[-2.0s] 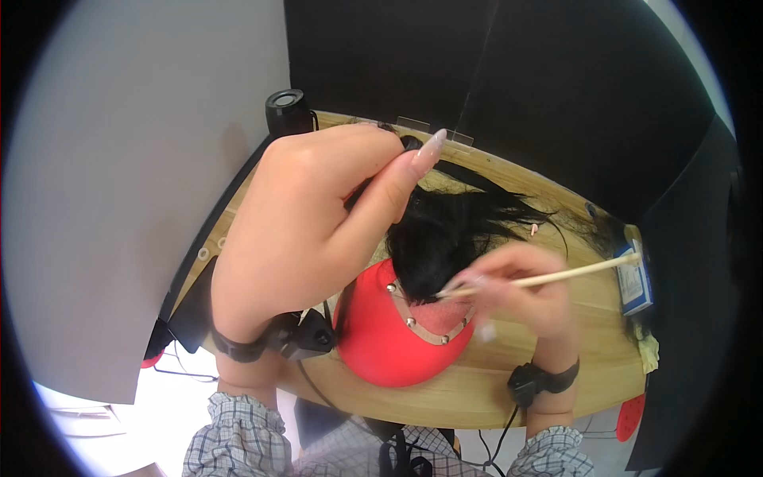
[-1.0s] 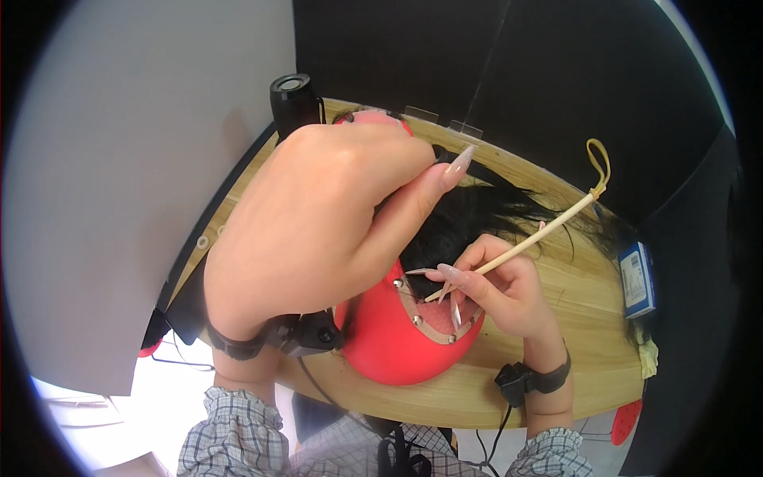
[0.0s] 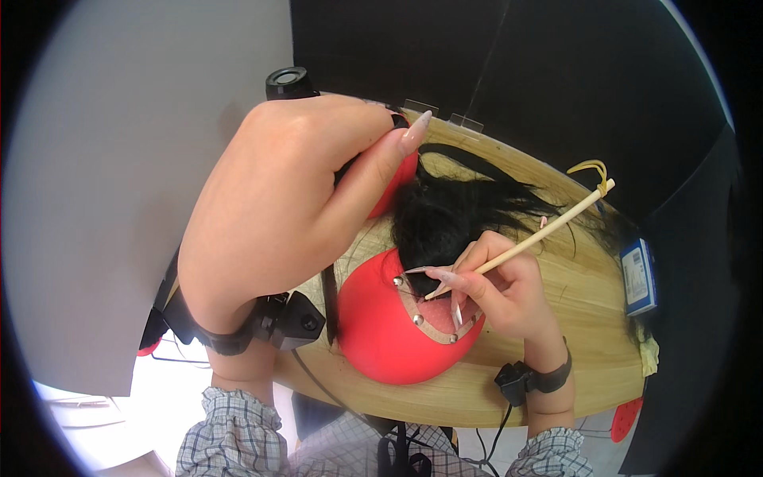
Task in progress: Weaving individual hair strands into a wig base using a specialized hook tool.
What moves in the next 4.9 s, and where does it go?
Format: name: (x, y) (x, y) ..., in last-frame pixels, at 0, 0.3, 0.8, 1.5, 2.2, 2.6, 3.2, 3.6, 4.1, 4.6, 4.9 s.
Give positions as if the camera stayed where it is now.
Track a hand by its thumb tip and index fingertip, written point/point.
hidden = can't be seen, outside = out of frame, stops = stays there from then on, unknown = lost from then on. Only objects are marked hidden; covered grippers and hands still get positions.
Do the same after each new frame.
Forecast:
wooden-handled hook tool: (522, 246) (524, 248) (518, 241) (495, 219) (493, 218) (492, 218) (492, 219) (490, 219) (489, 220) (492, 223) (491, 227)
long loose bundle of black hair: (398, 122) (406, 128) (412, 143) (343, 382) (346, 381) (407, 321) (424, 368) (434, 366) stops
left hand: (393, 138)/(356, 161) (401, 142)/(377, 162) (403, 158)/(376, 177) (373, 318)/(367, 309) (397, 311)/(381, 314) (389, 347)/(391, 333) (424, 380)/(400, 382) (431, 368)/(407, 380) (434, 367)/(403, 380) (432, 370)/(406, 381) (428, 370)/(404, 381)
right hand: (452, 277)/(460, 284) (452, 278)/(455, 284) (448, 271)/(459, 281) (456, 247)/(430, 250) (452, 240)/(443, 265) (453, 239)/(444, 260) (454, 238)/(444, 261) (454, 238)/(442, 257) (450, 244)/(438, 256) stops

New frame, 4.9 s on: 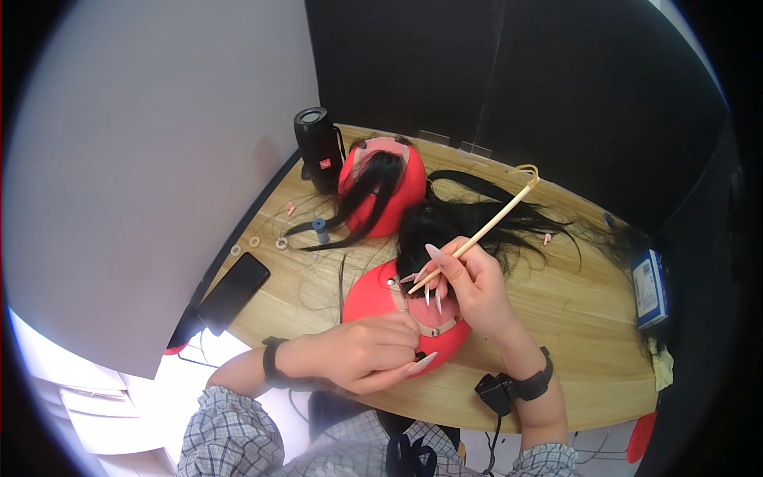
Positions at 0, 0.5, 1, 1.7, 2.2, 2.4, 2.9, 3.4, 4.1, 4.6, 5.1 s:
wooden-handled hook tool: (475, 238) (474, 238) (473, 242) (471, 236) (478, 235) (489, 235) (508, 234) (534, 212) (526, 276) (506, 271) (567, 233)
long loose bundle of black hair: (420, 357) (419, 360) (411, 379) (411, 377) (411, 373) (396, 355) (332, 358) (262, 317) (331, 306) (305, 254) (320, 238)
left hand: (416, 358)/(396, 368) (417, 362)/(390, 370) (412, 373)/(392, 378) (411, 372)/(393, 377) (411, 370)/(393, 375) (398, 352)/(375, 361) (342, 312)/(328, 329) (257, 234)/(270, 273) (428, 217)/(392, 269) (343, 143)/(372, 177) (353, 144)/(353, 197)
right hand: (442, 253)/(432, 262) (442, 256)/(432, 267) (438, 262)/(429, 276) (436, 261)/(429, 274) (441, 247)/(440, 267) (458, 241)/(448, 264) (492, 234)/(465, 256) (535, 199)/(494, 221) (477, 260)/(464, 240) (447, 251)/(441, 260) (556, 199)/(551, 206)

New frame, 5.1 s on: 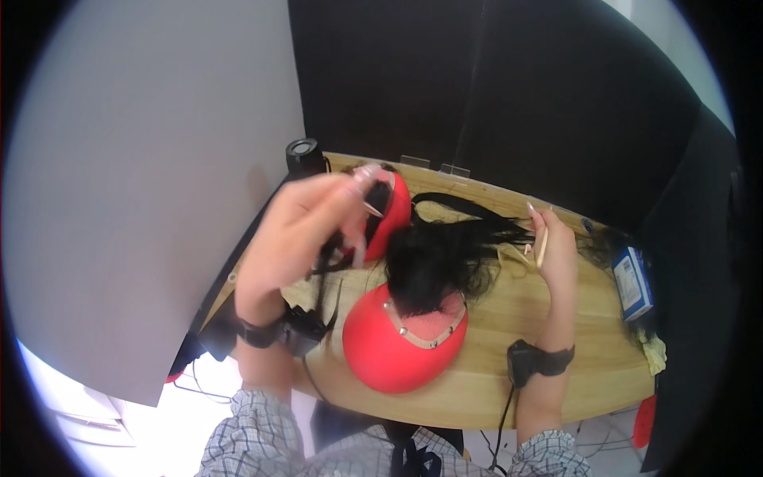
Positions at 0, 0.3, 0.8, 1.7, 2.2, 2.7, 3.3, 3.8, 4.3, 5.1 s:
wooden-handled hook tool: (544, 241) (529, 274) (496, 292) (564, 265) (528, 282) (493, 293) (499, 296) (473, 260) (460, 259) (465, 255)
long loose bundle of black hair: (327, 262) (400, 284) (403, 303) (342, 255) (431, 248) (442, 290) (349, 244) (342, 237) (349, 241) (360, 244)
left hand: (352, 179)/(353, 225) (424, 226)/(414, 263) (438, 260)/(442, 265) (332, 162)/(359, 206) (426, 228)/(436, 262) (452, 253)/(440, 288) (368, 176)/(352, 217) (351, 167)/(333, 211) (359, 175)/(361, 191) (371, 186)/(369, 188)
right hand: (531, 212)/(528, 218) (478, 265)/(484, 212) (464, 264)/(455, 238) (535, 255)/(531, 254) (477, 273)/(479, 228) (455, 274)/(451, 242) (472, 277)/(443, 279) (423, 295)/(419, 301) (424, 291)/(429, 299) (418, 292)/(429, 301)

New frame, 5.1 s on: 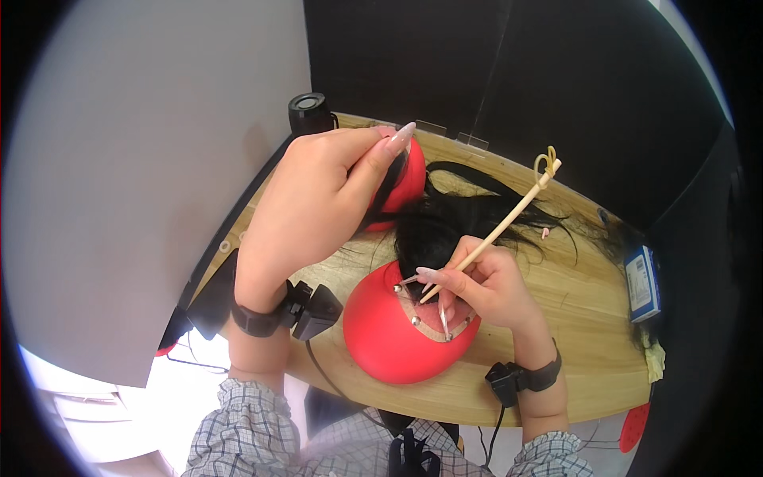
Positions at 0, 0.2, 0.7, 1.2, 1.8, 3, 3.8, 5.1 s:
wooden-handled hook tool: (494, 236) (494, 239) (494, 238) (485, 232) (473, 227) (467, 226) (471, 228) (478, 232)
long loose bundle of black hair: (374, 215) (377, 216) (383, 219) (393, 221) (370, 257) (408, 360) (416, 361) (414, 363)
left hand: (394, 143)/(389, 147) (397, 146)/(390, 151) (401, 151)/(391, 161) (414, 167)/(384, 192) (388, 326)/(378, 321) (402, 367)/(388, 360) (416, 370)/(392, 369) (416, 374)/(397, 371)
right hand: (436, 275)/(448, 286) (435, 275)/(451, 286) (434, 277)/(450, 285) (433, 267)/(453, 280) (441, 242)/(434, 267) (441, 237)/(440, 270) (445, 242)/(436, 266) (440, 248)/(439, 269)

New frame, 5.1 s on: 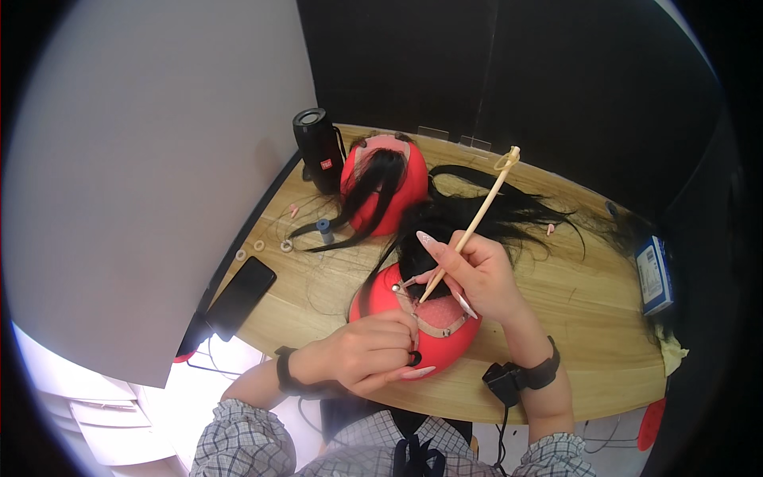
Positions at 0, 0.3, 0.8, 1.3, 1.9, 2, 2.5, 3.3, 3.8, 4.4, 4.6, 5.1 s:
wooden-handled hook tool: (471, 230) (476, 232) (481, 235) (491, 226) (491, 215) (490, 216) (510, 222) (624, 137) (512, 274) (500, 276) (533, 253) (581, 229)
long loose bundle of black hair: (414, 358) (413, 357) (413, 355) (392, 335) (331, 327) (312, 318) (247, 269) (355, 323) (335, 299) (315, 289) (328, 283) (333, 268)
left hand: (416, 368)/(398, 365) (416, 366)/(395, 365) (416, 365)/(395, 364) (394, 341)/(378, 342) (341, 278)/(335, 303) (320, 259)/(319, 290) (223, 196)/(236, 233) (413, 264)/(406, 299) (379, 222)/(373, 272) (335, 219)/(343, 259) (348, 211)/(348, 254) (341, 190)/(342, 224)
right hand: (435, 247)/(436, 267) (435, 247)/(457, 276) (439, 253)/(432, 272) (440, 257)/(434, 267) (454, 242)/(440, 253) (451, 244)/(438, 254) (449, 249)/(440, 259) (617, 122)/(581, 145) (469, 265)/(461, 247) (442, 264)/(440, 266) (483, 205)/(483, 218) (562, 193)/(550, 198)

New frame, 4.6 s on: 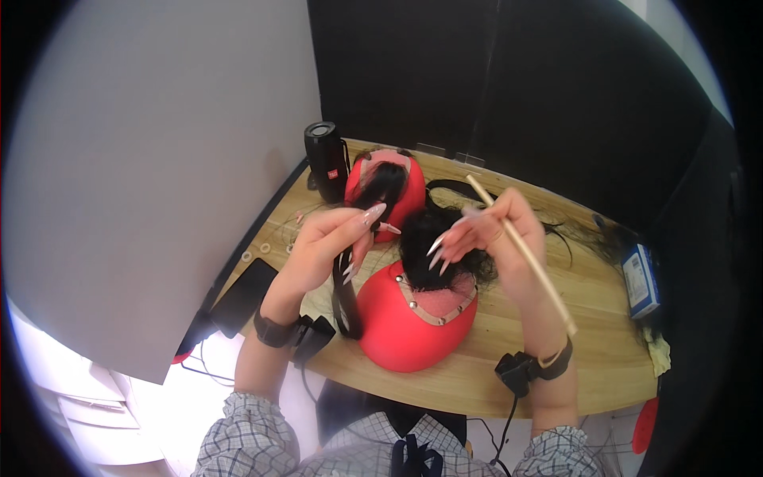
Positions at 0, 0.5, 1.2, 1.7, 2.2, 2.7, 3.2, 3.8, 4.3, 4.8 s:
wooden-handled hook tool: (523, 249) (568, 236) (496, 305) (497, 309) (492, 287) (556, 232) (419, 249) (458, 218) (485, 294) (464, 301)
long loose bundle of black hair: (342, 277) (342, 267) (348, 277) (347, 277) (346, 277) (348, 278) (371, 270) (375, 230) (355, 247) (321, 254)
left hand: (363, 212)/(361, 251) (352, 196)/(351, 227) (364, 215)/(362, 246) (364, 217)/(362, 246) (361, 215)/(362, 245) (365, 217)/(365, 246) (368, 229)/(387, 246) (305, 213)/(329, 250) (347, 207)/(345, 232) (296, 189)/(305, 213)
right hand: (480, 209)/(480, 221) (551, 204)/(540, 209) (455, 309)/(456, 312) (447, 311)/(451, 312) (451, 282)/(451, 278) (532, 217)/(529, 220) (395, 249)/(389, 216) (426, 212)/(419, 203) (456, 298)/(450, 289) (436, 307)/(429, 286)

